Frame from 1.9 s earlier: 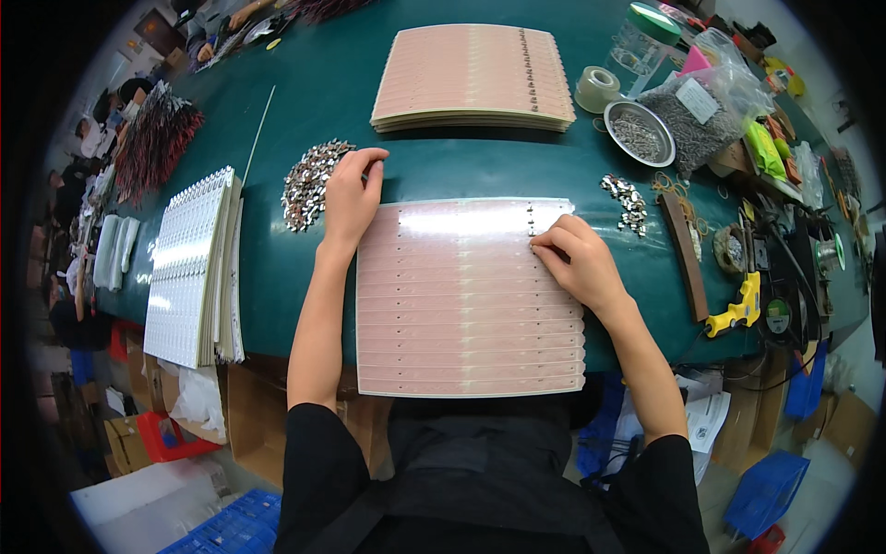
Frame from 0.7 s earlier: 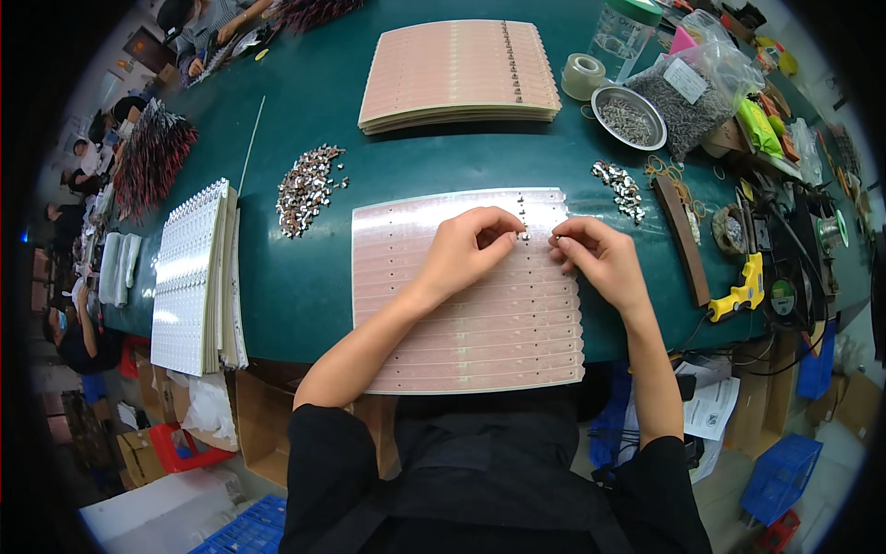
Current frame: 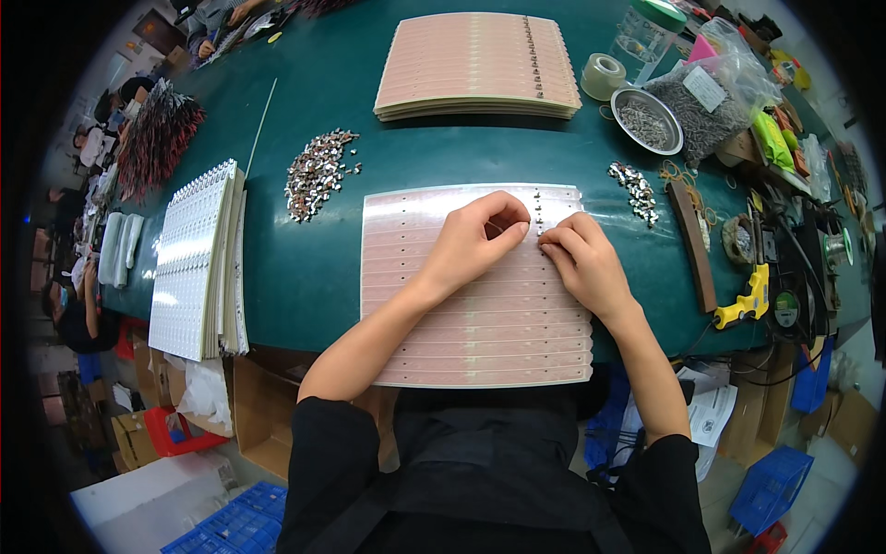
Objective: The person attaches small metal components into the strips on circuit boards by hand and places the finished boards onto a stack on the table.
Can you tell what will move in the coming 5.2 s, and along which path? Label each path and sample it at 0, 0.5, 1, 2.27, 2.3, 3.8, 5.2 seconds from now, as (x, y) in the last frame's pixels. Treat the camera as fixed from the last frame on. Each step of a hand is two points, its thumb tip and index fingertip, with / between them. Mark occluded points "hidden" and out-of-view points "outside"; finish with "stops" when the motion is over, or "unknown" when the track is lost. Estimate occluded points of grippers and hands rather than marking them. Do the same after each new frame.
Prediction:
left hand: (525, 229)/(524, 222) (517, 230)/(518, 223) (536, 258)/(536, 252) (532, 249)/(536, 239) (531, 245)/(536, 235) (355, 159)/(351, 154) (501, 286)/(505, 273)
right hand: (547, 248)/(549, 242) (570, 240)/(568, 231) (629, 207)/(636, 203) (550, 277)/(553, 271) (549, 278)/(552, 272) (566, 287)/(568, 277) (626, 242)/(623, 235)

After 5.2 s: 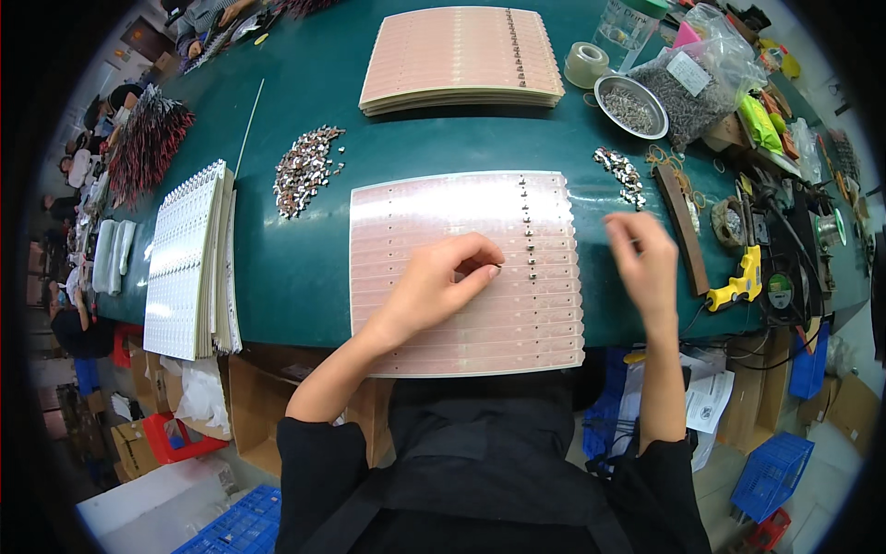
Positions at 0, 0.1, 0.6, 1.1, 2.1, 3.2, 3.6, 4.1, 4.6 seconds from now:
small metal component: (498, 266) (515, 269) (542, 286) (542, 286) (539, 292) stops
small metal component: hidden hidden hidden hidden hidden hidden (392, 190) (492, 285) (531, 321)
left hand: (491, 272)/(495, 259) (506, 276)/(511, 265) (529, 288)/(528, 281) (530, 286)/(526, 281) (511, 293)/(524, 277) (346, 161)/(341, 158) (391, 198)/(386, 189) (483, 289)/(492, 272) (522, 327)/(529, 315)
right hand: (615, 226)/(613, 219) (651, 211)/(654, 202) (643, 204)/(646, 201) (638, 209)/(636, 198) (546, 309)/(546, 301) (606, 254)/(601, 243) (550, 314)/(555, 307) (545, 323)/(548, 317) (657, 204)/(655, 192)

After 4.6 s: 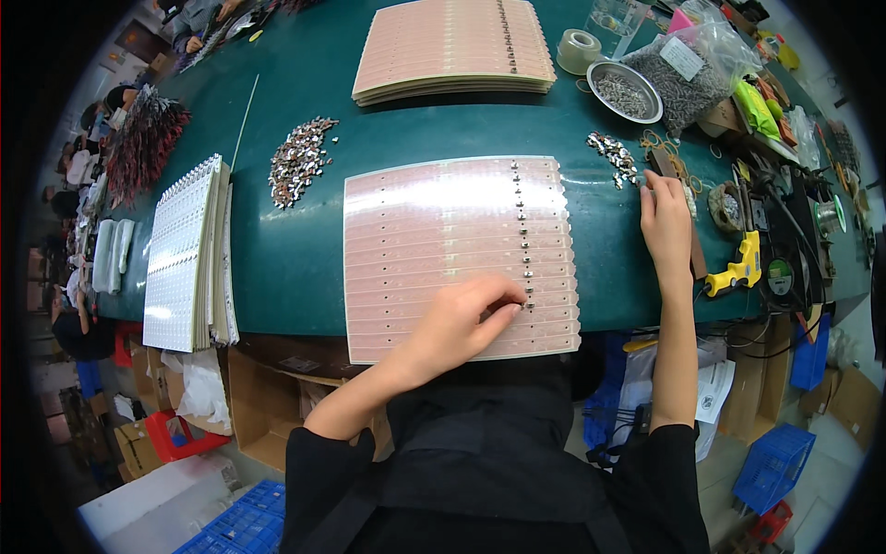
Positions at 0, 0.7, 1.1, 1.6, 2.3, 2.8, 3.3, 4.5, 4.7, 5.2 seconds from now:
pink circuit board panel: (460, 258) (460, 258) (460, 258) (460, 258) (456, 254) (454, 233) stops
left hand: (513, 311)/(519, 298) (521, 318)/(523, 311) (523, 319)/(522, 313) (513, 322)/(520, 311) (467, 355)/(494, 322) (460, 294)/(476, 272) (463, 292)/(479, 270) (363, 261)/(357, 237) (329, 273)/(318, 246) (325, 271)/(324, 246)
right hand: (648, 187)/(646, 174) (618, 254)/(613, 240) (595, 303)/(592, 292) (538, 338)/(541, 330) (588, 283)/(583, 268) (621, 196)/(624, 190) (540, 319)/(541, 312) (541, 305)/(538, 296) (540, 307)/(539, 295) (539, 294)/(536, 280)

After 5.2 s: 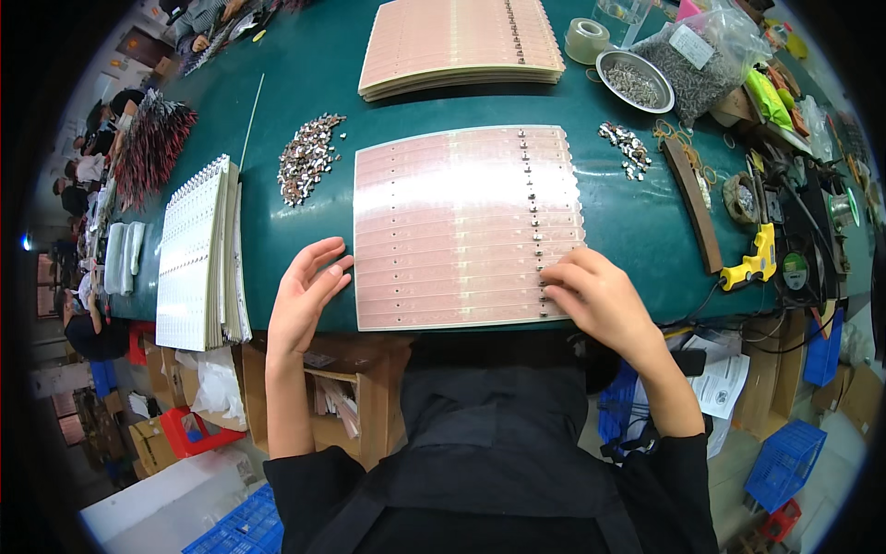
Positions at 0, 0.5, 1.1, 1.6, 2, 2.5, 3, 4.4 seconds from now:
pink circuit board panel: (469, 227) (469, 227) (469, 227) (464, 225) (441, 169) (416, 39) (474, 95) (454, 26)
left hand: (339, 267)/(337, 241) (327, 260)/(333, 237) (325, 265)/(332, 243) (336, 257)/(351, 238) (309, 213)/(325, 181) (454, 144)/(421, 98) (401, 160)/(423, 136) (514, 44)/(538, 65)
right hand: (555, 289)/(552, 274) (575, 258)/(567, 235) (563, 242)/(561, 228) (596, 252)/(593, 227) (618, 212)/(613, 186) (523, 113)/(506, 92) (628, 88)/(581, 78) (607, 99)/(568, 101)

